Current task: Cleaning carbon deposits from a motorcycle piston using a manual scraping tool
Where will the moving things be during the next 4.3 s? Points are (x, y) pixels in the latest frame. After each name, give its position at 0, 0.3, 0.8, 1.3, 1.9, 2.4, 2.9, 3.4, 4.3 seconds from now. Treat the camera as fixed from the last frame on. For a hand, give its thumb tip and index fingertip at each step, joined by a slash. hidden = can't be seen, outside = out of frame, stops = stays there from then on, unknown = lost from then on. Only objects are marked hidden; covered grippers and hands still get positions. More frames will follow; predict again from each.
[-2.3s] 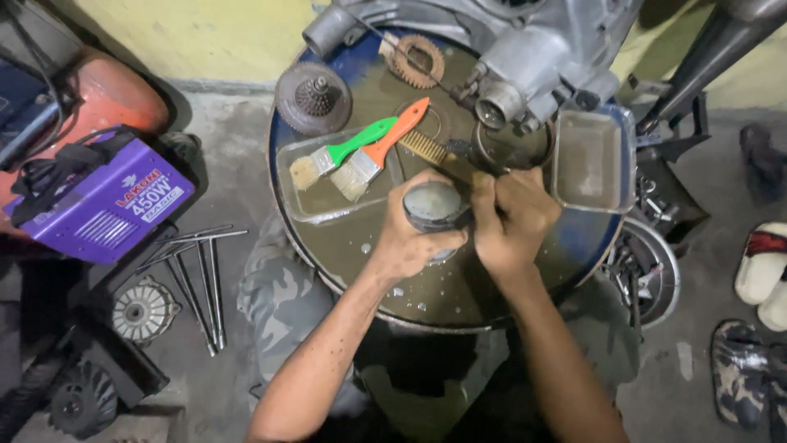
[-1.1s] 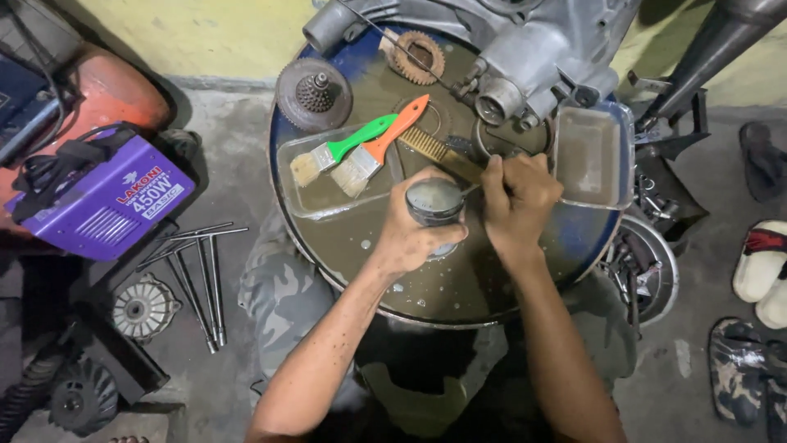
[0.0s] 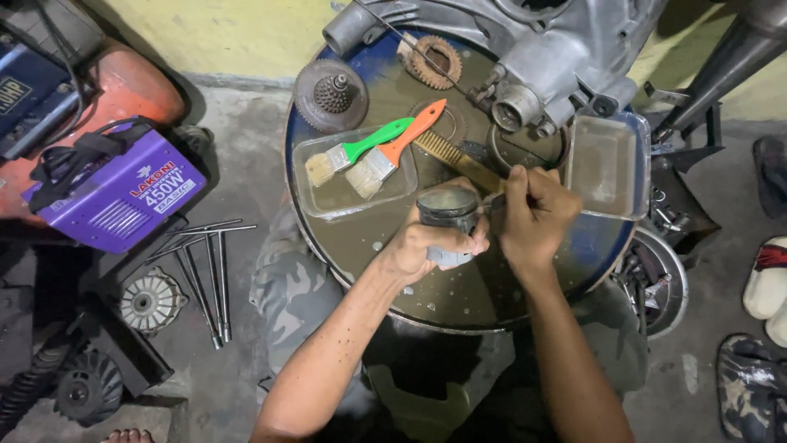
right hand: (520, 165)/(509, 216) (510, 174)/(499, 224) (518, 169)/(508, 213) (523, 165)/(513, 207) (514, 169)/(508, 211) (529, 165)/(513, 214) (524, 163)/(513, 209) (532, 162)/(514, 213) (506, 177)/(505, 229)

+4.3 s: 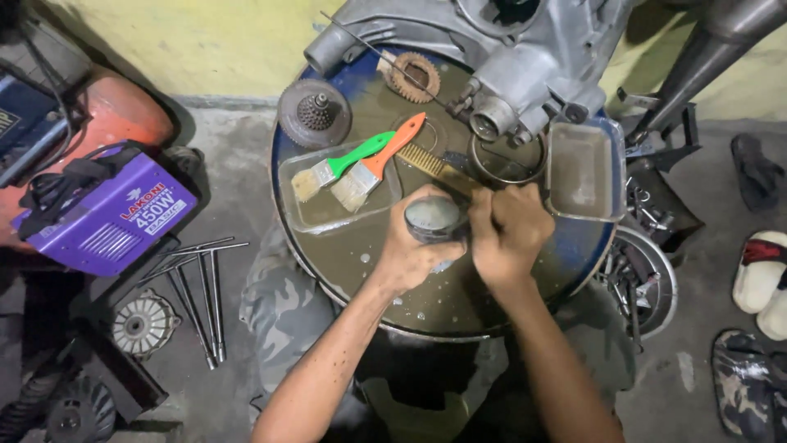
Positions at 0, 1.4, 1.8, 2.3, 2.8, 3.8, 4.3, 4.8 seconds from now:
grey metal piston: (434, 228) (436, 228) (433, 225) (439, 233) (439, 243) (438, 238) (425, 223) (438, 228)
thin dark metal scraper: (487, 213) (487, 212) (490, 206) (495, 205) (497, 205) (504, 213) (490, 225) (500, 212)
left hand: (464, 250)/(454, 217) (463, 247)/(456, 216) (468, 252)/(460, 222) (477, 269)/(471, 240) (464, 280)/(466, 261) (450, 246)/(472, 224) (410, 175)/(449, 204) (422, 190)/(457, 193)
right hand: (486, 188)/(489, 238) (492, 187)/(485, 226) (493, 179)/(490, 218) (496, 181)/(491, 224) (505, 176)/(498, 226) (485, 194)/(494, 223) (462, 217)/(468, 224) (497, 194)/(489, 219)

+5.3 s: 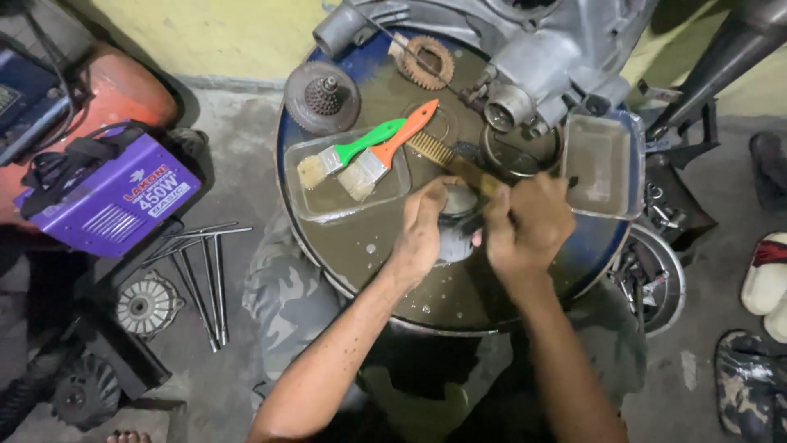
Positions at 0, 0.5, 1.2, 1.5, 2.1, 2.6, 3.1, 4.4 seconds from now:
thin dark metal scraper: (510, 203) (508, 205) (520, 197) (516, 200) (516, 205) (512, 202) (521, 189) (520, 192)
left hand: (442, 187)/(481, 192) (430, 183)/(462, 188) (445, 179)/(474, 188) (427, 176)/(462, 187) (432, 181)/(463, 187) (437, 188)/(474, 188) (439, 182)/(478, 199) (436, 194)/(461, 199)
right hand: (505, 186)/(500, 222) (500, 187)/(499, 230) (524, 170)/(510, 210) (514, 174)/(498, 206) (510, 181)/(498, 221) (506, 179)/(499, 220) (527, 160)/(513, 212) (524, 166)/(510, 212)

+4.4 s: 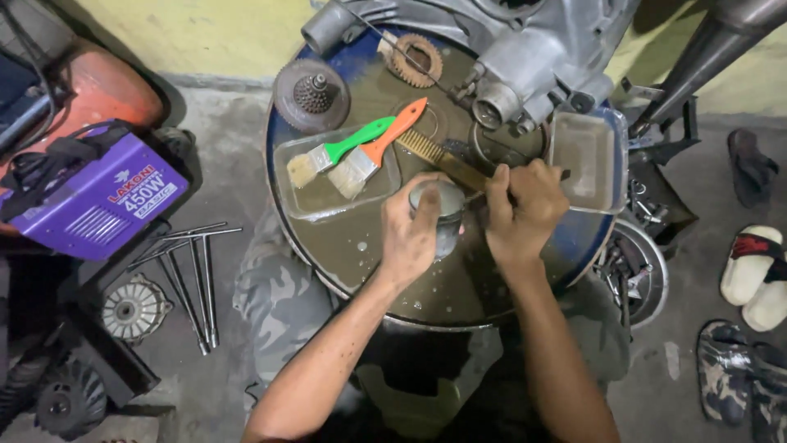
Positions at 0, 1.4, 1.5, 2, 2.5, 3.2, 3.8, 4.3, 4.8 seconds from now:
grey metal piston: (444, 218) (448, 222) (447, 222) (444, 218) (440, 215) (442, 218) (442, 215) (445, 224) (447, 234)
left hand: (426, 191)/(450, 195) (428, 186)/(467, 198) (418, 183)/(451, 192) (425, 188)/(435, 198) (429, 188)/(437, 196) (430, 188)/(436, 194) (419, 182)/(433, 196) (433, 185)/(461, 202) (438, 194)/(467, 218)
right hand: (512, 163)/(499, 208) (515, 165)/(497, 206) (503, 178)/(488, 225) (505, 173)/(495, 214) (502, 168)/(497, 206) (510, 162)/(502, 205) (499, 168)/(490, 210) (511, 164)/(501, 204) (508, 171)/(501, 211)

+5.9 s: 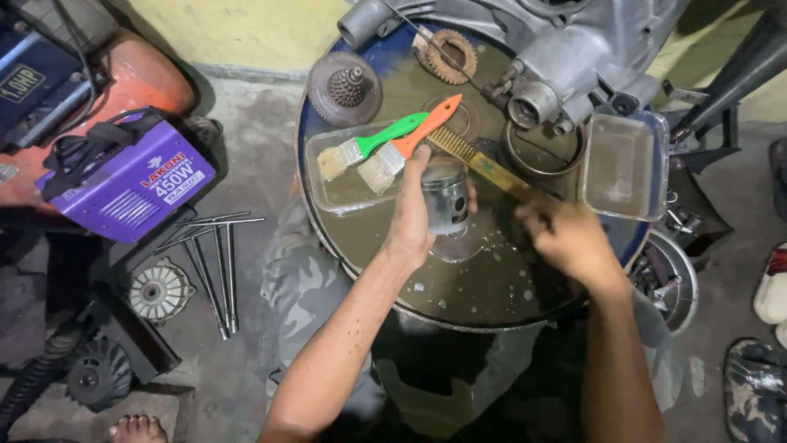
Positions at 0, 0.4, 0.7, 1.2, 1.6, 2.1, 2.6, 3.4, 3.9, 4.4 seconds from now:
grey metal piston: (445, 198) (468, 213) (473, 216) (474, 220) stops
thin dark metal scraper: (550, 223) (539, 191) (539, 187) (550, 188) (543, 194) (543, 200) (551, 192) (545, 193) (540, 199) (543, 204)
left hand: (425, 149)/(465, 171) (452, 169)/(476, 185) (456, 173)/(497, 190) (455, 182)/(498, 190) (461, 178)/(500, 183) (472, 178)/(515, 187) (459, 183)/(500, 191) (460, 185)/(502, 195) (451, 183)/(492, 187) (457, 190)/(503, 195)
right hand: (526, 222)/(521, 224) (533, 171)/(522, 209) (545, 163)/(532, 204) (552, 162)/(540, 208) (538, 167)/(528, 215) (542, 176)/(530, 220) (554, 168)/(540, 213) (548, 171)/(534, 217) (541, 171)/(528, 219) (543, 180)/(533, 229)

